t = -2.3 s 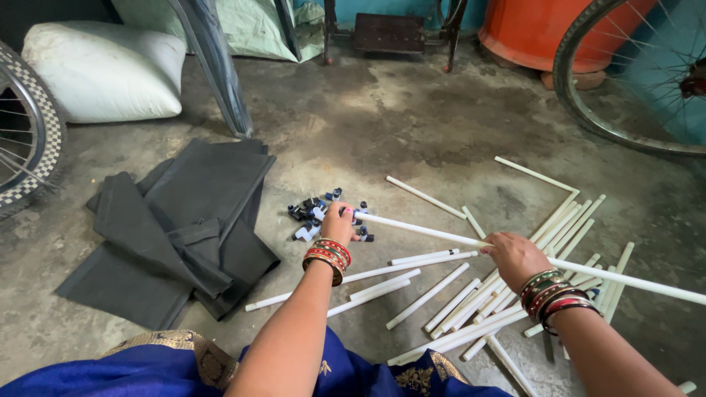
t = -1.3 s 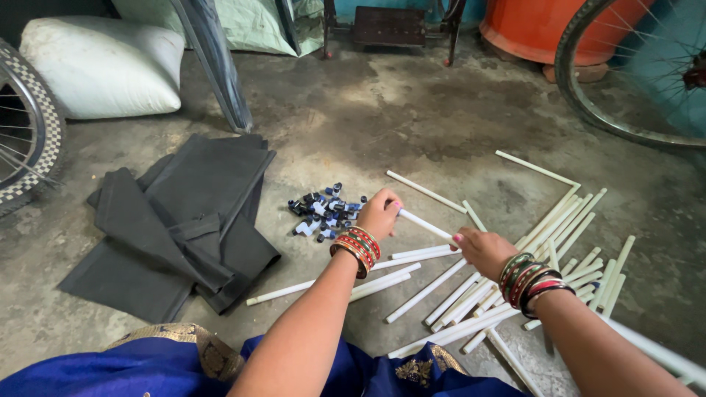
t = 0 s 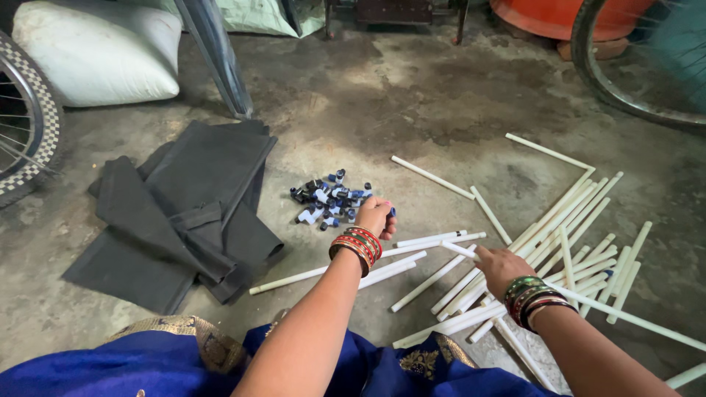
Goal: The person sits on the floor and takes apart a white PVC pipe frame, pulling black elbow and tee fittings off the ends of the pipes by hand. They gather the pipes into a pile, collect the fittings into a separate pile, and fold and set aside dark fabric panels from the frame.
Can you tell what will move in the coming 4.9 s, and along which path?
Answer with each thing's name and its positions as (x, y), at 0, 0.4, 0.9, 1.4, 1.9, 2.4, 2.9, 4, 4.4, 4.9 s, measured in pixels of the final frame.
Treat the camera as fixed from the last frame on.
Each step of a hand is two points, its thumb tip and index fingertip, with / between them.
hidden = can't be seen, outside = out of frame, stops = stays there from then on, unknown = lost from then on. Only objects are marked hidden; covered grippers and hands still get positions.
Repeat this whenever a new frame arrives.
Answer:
long white PVC pipe: (576, 297) (578, 304) (568, 356) stops
black and blue pipe fitting: (390, 213) (388, 221) (384, 216) (417, 230) (427, 234) (430, 237) (441, 236) (436, 242) (453, 237) (452, 237)
short white PVC pipe: (393, 266) (393, 266) (393, 266) (393, 266) (393, 266) (393, 256) (407, 210) (406, 191) (407, 202) (412, 202)
left hand: (388, 205)/(389, 206) (386, 213)/(389, 214) (395, 219)/(394, 214) (415, 234)/(420, 207) (370, 263)/(374, 257) (372, 267)/(371, 258) (392, 232)/(397, 221) (418, 209)/(411, 198) (425, 212)/(415, 202) (431, 215)/(421, 208)
right hand: (476, 263)/(479, 259) (497, 295)/(489, 286) (449, 270)/(444, 258) (426, 232)/(426, 225) (435, 231)/(435, 228) (441, 230)/(438, 232) (451, 231)/(446, 227) (443, 231)/(436, 228) (462, 218)/(447, 220) (450, 213)/(448, 223)

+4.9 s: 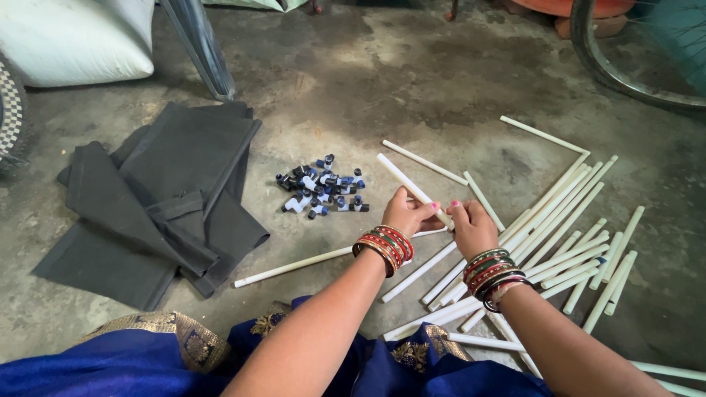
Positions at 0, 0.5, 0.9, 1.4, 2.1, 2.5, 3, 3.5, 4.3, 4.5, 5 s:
black and blue pipe fitting: (456, 227) (458, 224) (460, 209) (458, 205) (448, 209) (449, 209) (449, 201) stops
short white PVC pipe: (414, 190) (416, 185) (406, 179) (405, 175) (403, 166) (402, 169) (402, 164) (397, 162) (398, 160) (397, 159) (401, 153)
left hand: (434, 204)/(423, 196) (431, 193)/(423, 190) (408, 178)/(405, 174) (408, 175)/(406, 172) (407, 167)/(409, 161) (407, 171)/(406, 166) (410, 165)/(406, 160) (412, 166)/(410, 162) (431, 178)/(417, 174) stops
right hand: (455, 202)/(451, 212) (458, 200)/(452, 209) (471, 189)/(460, 195) (463, 198)/(453, 217) (450, 203)/(442, 194) (436, 216)/(445, 197) (436, 209)/(445, 187) (469, 187)/(446, 194) (449, 199)/(437, 204) (446, 201)/(436, 204) (459, 188)/(442, 201)

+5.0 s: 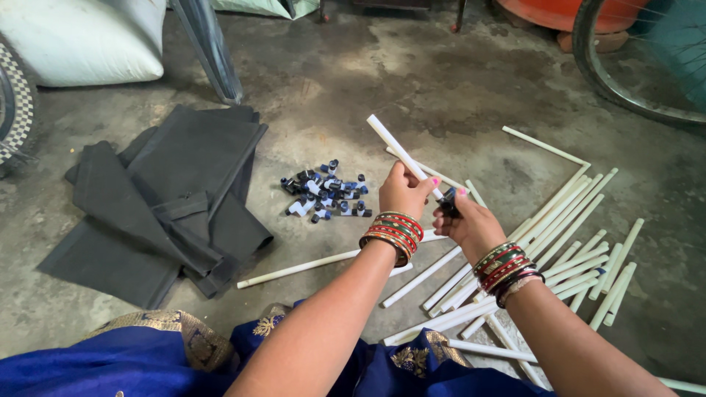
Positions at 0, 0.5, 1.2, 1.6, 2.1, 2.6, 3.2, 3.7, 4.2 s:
black and blue pipe fitting: (449, 204) (449, 213) (425, 223) (429, 241) (423, 234) (402, 221) (380, 196) stops
short white PVC pipe: (405, 158) (414, 160) (393, 178) (401, 196) (420, 199) (401, 195) (389, 186) stops
left hand: (438, 179)/(420, 178) (442, 185)/(425, 181) (422, 197)/(409, 201) (405, 211)/(403, 215) (333, 222)/(331, 217) (314, 217)/(309, 205) (319, 210)/(313, 180) (302, 197)/(299, 174) (302, 204)/(310, 191)
right hand: (461, 194)/(444, 206) (450, 200)/(434, 213) (443, 216)/(434, 212) (436, 232)/(432, 230) (442, 239)/(441, 239) (425, 239)/(424, 236) (415, 221)/(414, 217) (410, 219)/(408, 216) (431, 214)/(427, 210)

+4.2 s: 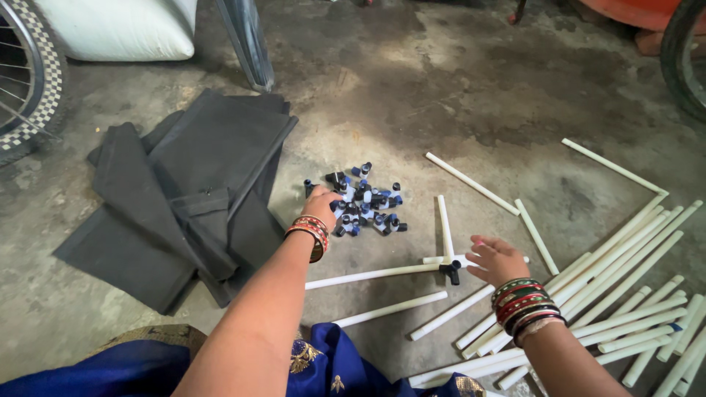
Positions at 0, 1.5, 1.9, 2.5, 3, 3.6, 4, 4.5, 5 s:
short white pipe with black band: (463, 259) (463, 259) (444, 254) (449, 268) (455, 257) (483, 217) (503, 200) (513, 207) (520, 219)
black pipe fitting: hidden (494, 255) (488, 263) (486, 262) (492, 260) (554, 256) (596, 260) (592, 259) (598, 260)
long white PVC pipe: (388, 271) (388, 271) (388, 271) (378, 289) (394, 298) stops
left hand: (329, 215)/(339, 201) (424, 268)/(436, 266) (409, 255)/(415, 250) (415, 265)/(418, 261) (439, 249)/(445, 248) (455, 186)/(454, 177) (444, 181)/(438, 175) (471, 185)/(463, 177) (503, 201)/(485, 208)
right hand: (480, 245)/(473, 239) (507, 254)/(498, 247) (499, 258)/(490, 249) (497, 256)/(489, 247) (504, 254)/(497, 244) (573, 253)/(565, 236) (614, 247)/(595, 236) (608, 245)/(586, 232) (606, 239)/(586, 235)

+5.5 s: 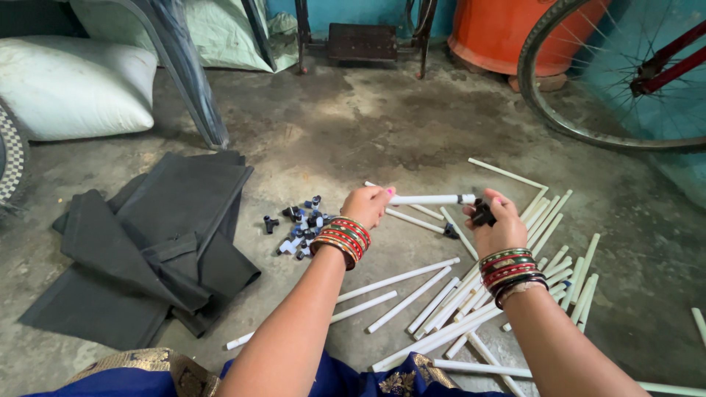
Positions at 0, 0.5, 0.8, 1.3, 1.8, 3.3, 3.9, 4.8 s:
short white pipe with black band: (428, 200) (416, 192) (416, 190) (418, 194) (411, 191) (426, 202) (420, 209) (422, 221)
black pipe fitting: (482, 214) (474, 208) (469, 209) (465, 212) (468, 211) (478, 212) (472, 218) (466, 225)
left hand: (392, 189)/(386, 209) (380, 188)/(383, 203) (380, 188)/(382, 202) (385, 185)/(383, 196) (376, 185)/(377, 195) (403, 185)/(395, 192) (397, 192)/(383, 205) (416, 218)/(429, 216)
right hand: (496, 198)/(485, 191) (494, 200)/(474, 198) (480, 200)/(472, 200) (461, 224)/(470, 203) (469, 222)/(466, 199) (487, 209)/(471, 207) (477, 215)/(463, 214) (472, 220)/(464, 226)

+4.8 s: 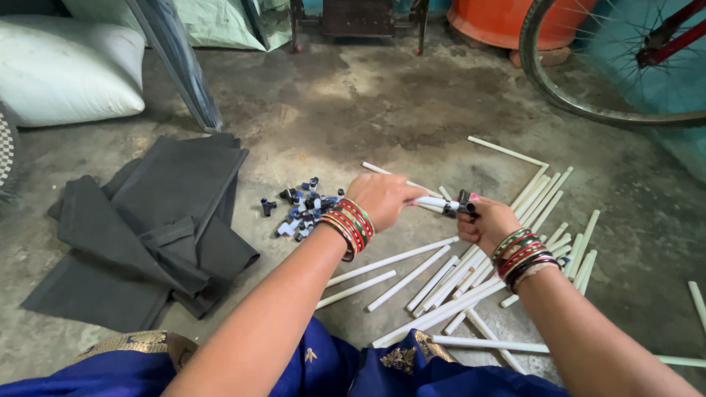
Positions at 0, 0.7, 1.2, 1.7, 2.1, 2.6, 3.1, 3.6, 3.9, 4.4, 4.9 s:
short white pipe with black band: (419, 202) (404, 217) (389, 227) (397, 231) (397, 235) (403, 232) (395, 239) (391, 233) (393, 228) (387, 223) (408, 212)
black pipe fitting: (464, 205) (440, 208) (447, 222) (444, 218) (452, 228) (445, 218) (449, 229) (444, 225) (442, 216) (443, 217) (457, 224)
left hand: (413, 199)/(426, 196) (430, 208)/(427, 224) (430, 228)/(422, 229) (436, 227)/(429, 238) (431, 236)/(422, 236) (445, 222)/(438, 236) (436, 238)/(425, 238) (434, 233)/(424, 235) (441, 222)/(430, 220) (433, 223)/(419, 224) (407, 215)/(396, 209)
right hand: (470, 200)/(463, 206) (440, 185)/(433, 204) (446, 202)/(452, 223) (445, 198)/(446, 213) (451, 206)/(459, 229) (444, 201)/(446, 213) (444, 206)/(454, 229) (440, 210)/(447, 222) (446, 194)/(450, 208) (443, 197)/(445, 215) (461, 203)/(455, 222)

